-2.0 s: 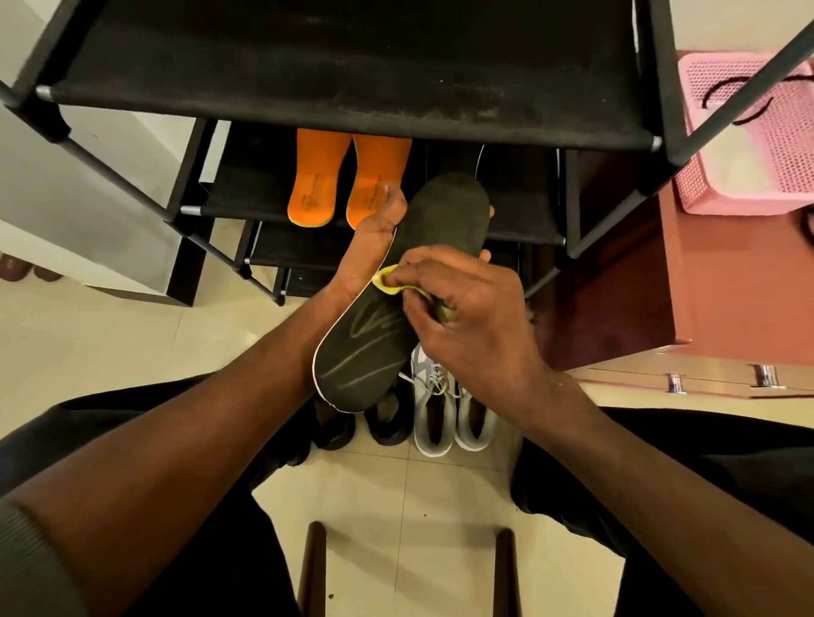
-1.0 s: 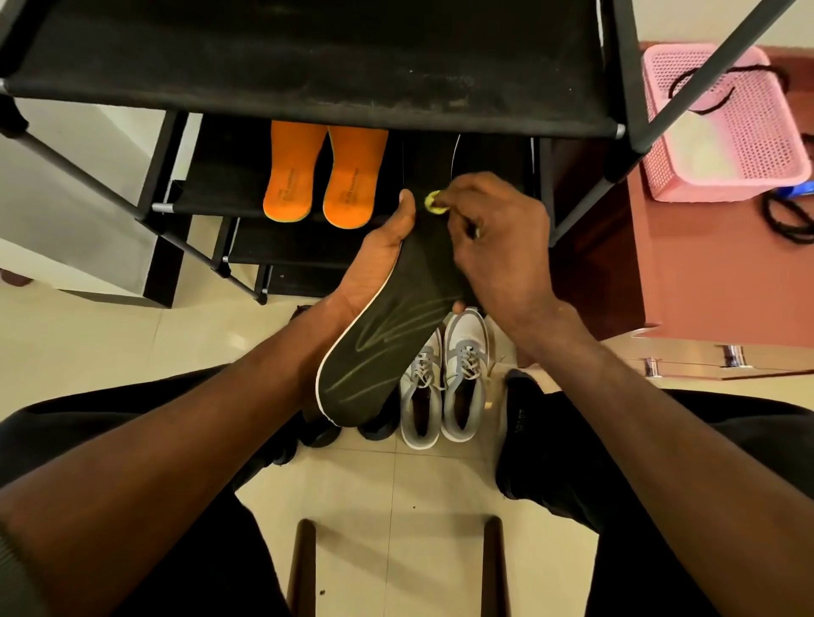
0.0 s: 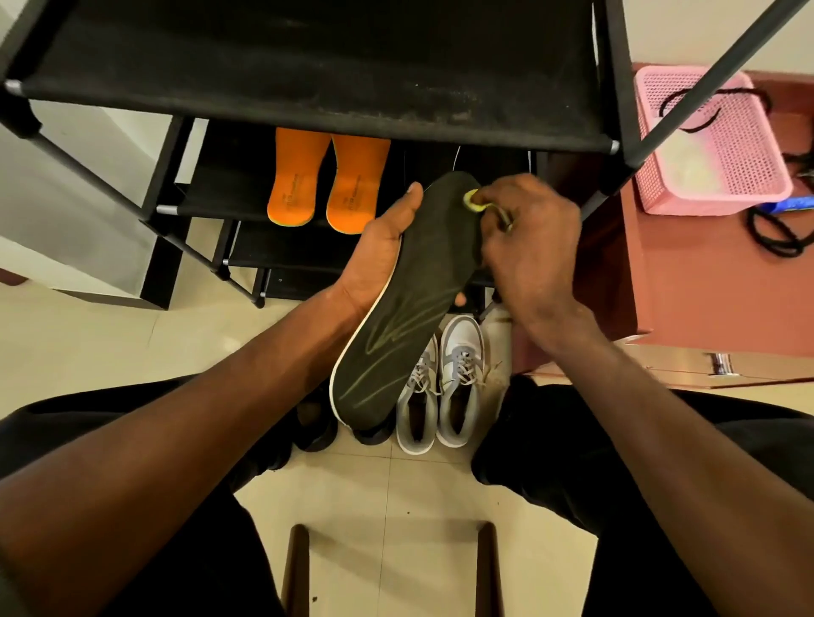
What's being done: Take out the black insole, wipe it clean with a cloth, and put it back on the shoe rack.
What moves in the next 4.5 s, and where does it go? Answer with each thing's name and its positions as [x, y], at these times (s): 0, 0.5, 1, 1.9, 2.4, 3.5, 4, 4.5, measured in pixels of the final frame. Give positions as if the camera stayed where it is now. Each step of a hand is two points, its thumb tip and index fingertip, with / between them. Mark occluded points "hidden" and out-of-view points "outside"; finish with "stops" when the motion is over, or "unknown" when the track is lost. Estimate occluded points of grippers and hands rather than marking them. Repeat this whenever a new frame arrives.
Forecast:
black insole with chalk marks: [413, 296] [402, 302] [406, 311] [373, 274] [402, 262] [408, 258] [403, 254] [419, 245]
yellow cloth: [481, 204] [427, 224] [453, 212] [393, 283] [467, 230] [426, 246] [457, 249] [395, 262]
left hand: [425, 196]/[481, 215] [410, 195]/[469, 227] [418, 226]/[468, 251] [349, 195]/[375, 205] [403, 205]/[439, 217] [406, 201]/[452, 228] [394, 203]/[442, 224] [406, 214]/[442, 249]
right hand: [494, 213]/[477, 192] [445, 237]/[427, 214] [467, 221]/[450, 202] [386, 275]/[380, 255] [471, 217]/[467, 206] [425, 245]/[411, 228] [449, 227]/[448, 212] [394, 262]/[386, 250]

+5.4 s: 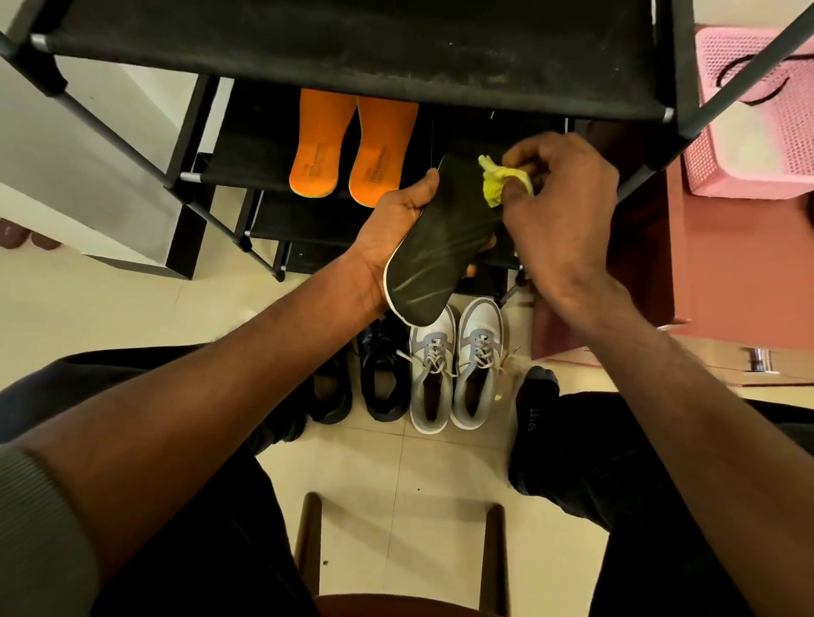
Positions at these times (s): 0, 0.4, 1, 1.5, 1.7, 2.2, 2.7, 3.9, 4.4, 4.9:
black insole with chalk marks: [448, 233] [440, 219] [442, 210] [431, 213] [432, 224] [425, 226] [429, 225] [416, 218] [423, 230] [432, 243]
yellow cloth: [500, 179] [423, 212] [408, 249] [429, 285] [483, 228] [444, 238] [484, 202] [488, 214] [485, 206] [504, 182]
left hand: [442, 179]/[484, 204] [438, 176]/[477, 194] [429, 179]/[462, 206] [421, 179]/[464, 191] [430, 170]/[473, 191] [429, 184]/[466, 195] [424, 170]/[463, 190] [430, 170]/[439, 187] [433, 158]/[453, 207] [468, 191]/[463, 221]
right hand: [506, 180]/[503, 155] [431, 222]/[423, 216] [411, 244]/[401, 236] [409, 259]/[400, 254] [478, 201]/[468, 198] [444, 221]/[438, 213] [493, 186]/[494, 163] [492, 204]/[491, 190] [494, 198]/[489, 190] [501, 191]/[511, 169]

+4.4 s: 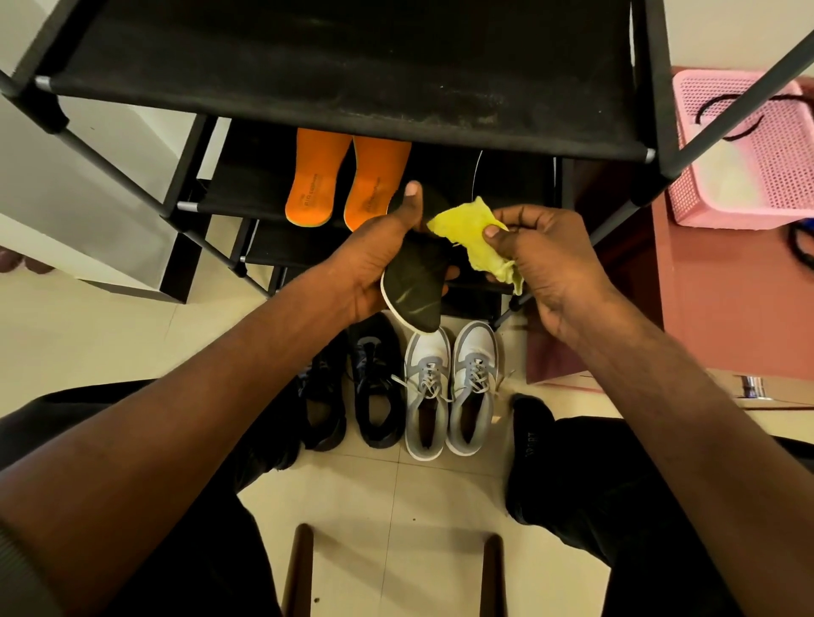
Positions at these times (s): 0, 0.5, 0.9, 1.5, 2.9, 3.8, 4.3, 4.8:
black insole with chalk marks: [417, 261] [425, 273] [431, 284] [428, 266] [438, 271] [422, 275] [416, 277] [423, 263]
yellow cloth: [477, 238] [495, 215] [476, 225] [471, 224] [467, 237] [458, 246] [453, 277] [457, 249]
left hand: [426, 193]/[446, 238] [460, 225]/[456, 252] [472, 251]/[467, 256] [448, 226]/[455, 236] [458, 248]/[453, 258] [438, 259]/[448, 263] [427, 259]/[418, 194] [416, 237]/[447, 246]
right hand: [485, 231]/[481, 223] [492, 224]/[502, 203] [478, 234]/[479, 236] [480, 242]/[480, 235] [476, 247]/[481, 240] [470, 272]/[452, 232] [439, 261]/[470, 239] [452, 255]/[457, 244]

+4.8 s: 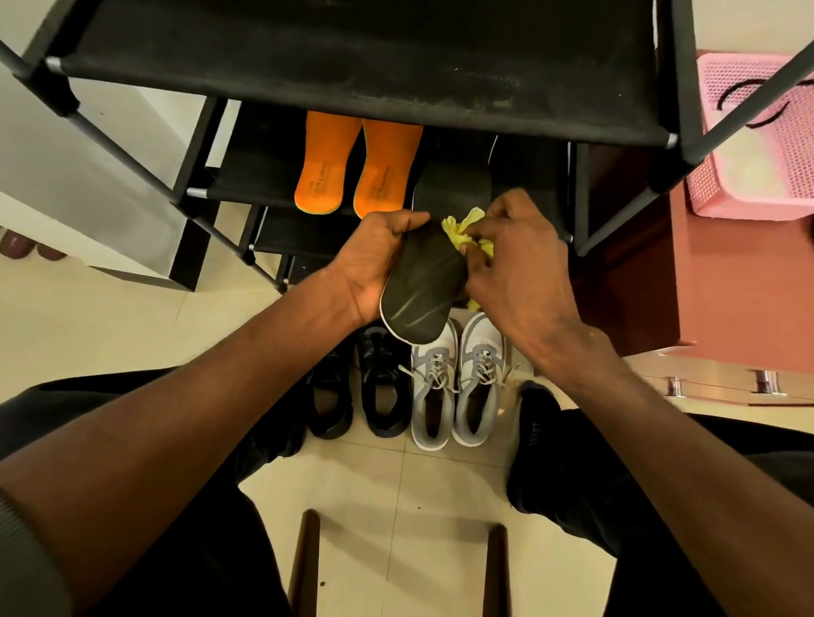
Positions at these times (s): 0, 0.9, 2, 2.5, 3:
black insole with chalk marks: [434, 252] [439, 243] [441, 233] [438, 235] [430, 221]
yellow cloth: [468, 238] [471, 252] [435, 267] [433, 263] [459, 246]
left hand: [427, 226]/[458, 235] [429, 210]/[458, 227] [433, 208]/[458, 222] [428, 207]/[454, 225] [417, 190]/[444, 201]
right hand: [463, 244]/[468, 233] [462, 252]/[454, 236] [430, 275]/[421, 258] [427, 273]/[416, 256] [458, 249]/[445, 233]

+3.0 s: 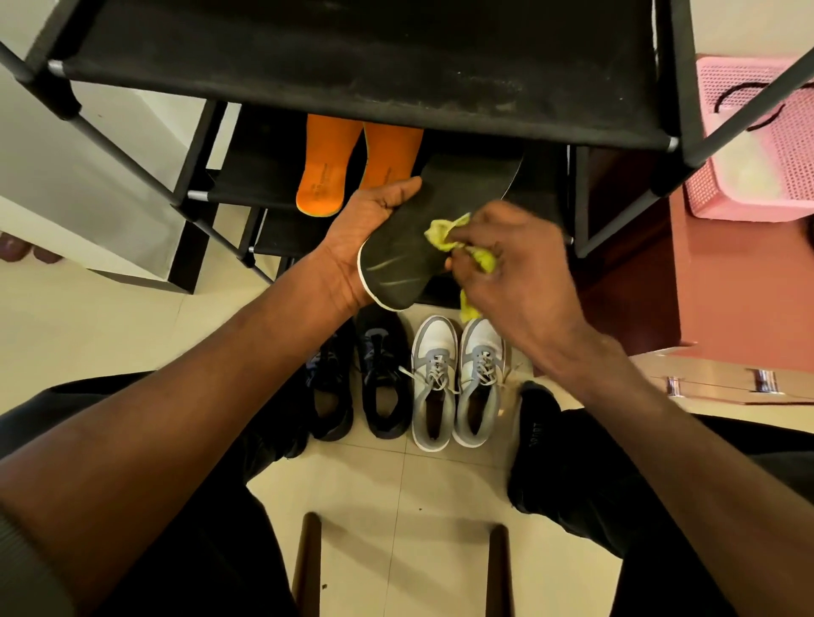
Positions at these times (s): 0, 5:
left hand: [420, 193]/[446, 203] [419, 186]/[470, 206]

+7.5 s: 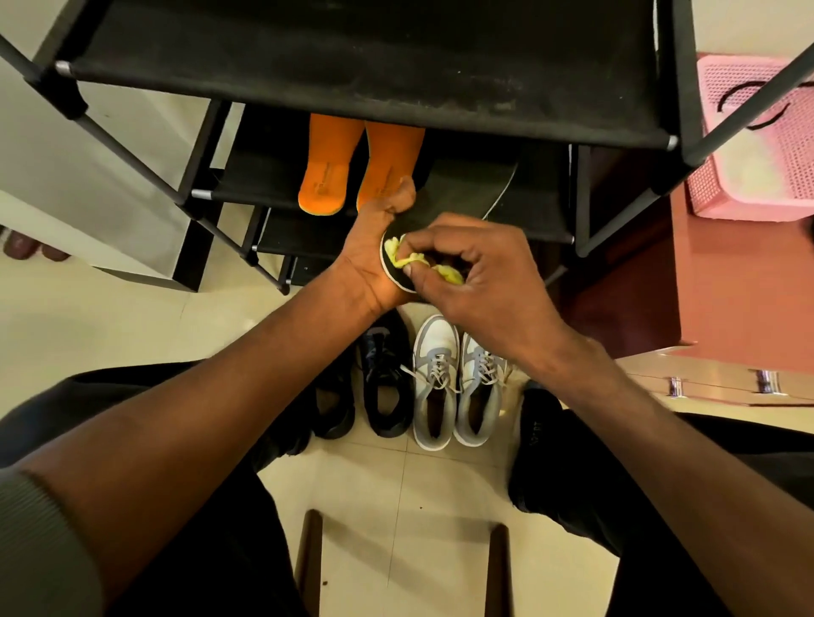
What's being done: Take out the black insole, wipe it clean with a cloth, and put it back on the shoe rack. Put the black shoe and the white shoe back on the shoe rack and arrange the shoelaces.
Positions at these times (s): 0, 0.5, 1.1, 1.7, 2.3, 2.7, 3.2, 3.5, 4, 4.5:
black insole with chalk marks: [445, 210] [437, 219] [450, 238] [461, 236] [463, 186] [451, 181] [452, 178] [462, 178] stops
yellow cloth: [424, 263] [428, 293] [489, 241] [528, 304] [532, 265] [537, 213] [544, 202] [553, 216] [576, 259] [565, 264]
black insole with white edge: hidden hidden hidden hidden [548, 203] [511, 191] [512, 187] [526, 176] stops
left hand: [424, 188]/[449, 217] [416, 183]/[460, 197] [437, 211]/[470, 225] [460, 241]/[465, 231] [488, 236]/[504, 210] [464, 240]/[464, 192] [473, 214]/[461, 187] [557, 206]/[560, 239] [590, 252]/[584, 249] [586, 224]/[569, 245]
right hand: [414, 262]/[403, 246] [421, 274]/[408, 260] [494, 231]/[479, 215] [529, 285]/[507, 274] [544, 220]/[545, 246] [515, 197]/[522, 207] [522, 220]/[542, 177] [528, 267]/[569, 151] [595, 249]/[588, 228] [569, 251]/[571, 245]

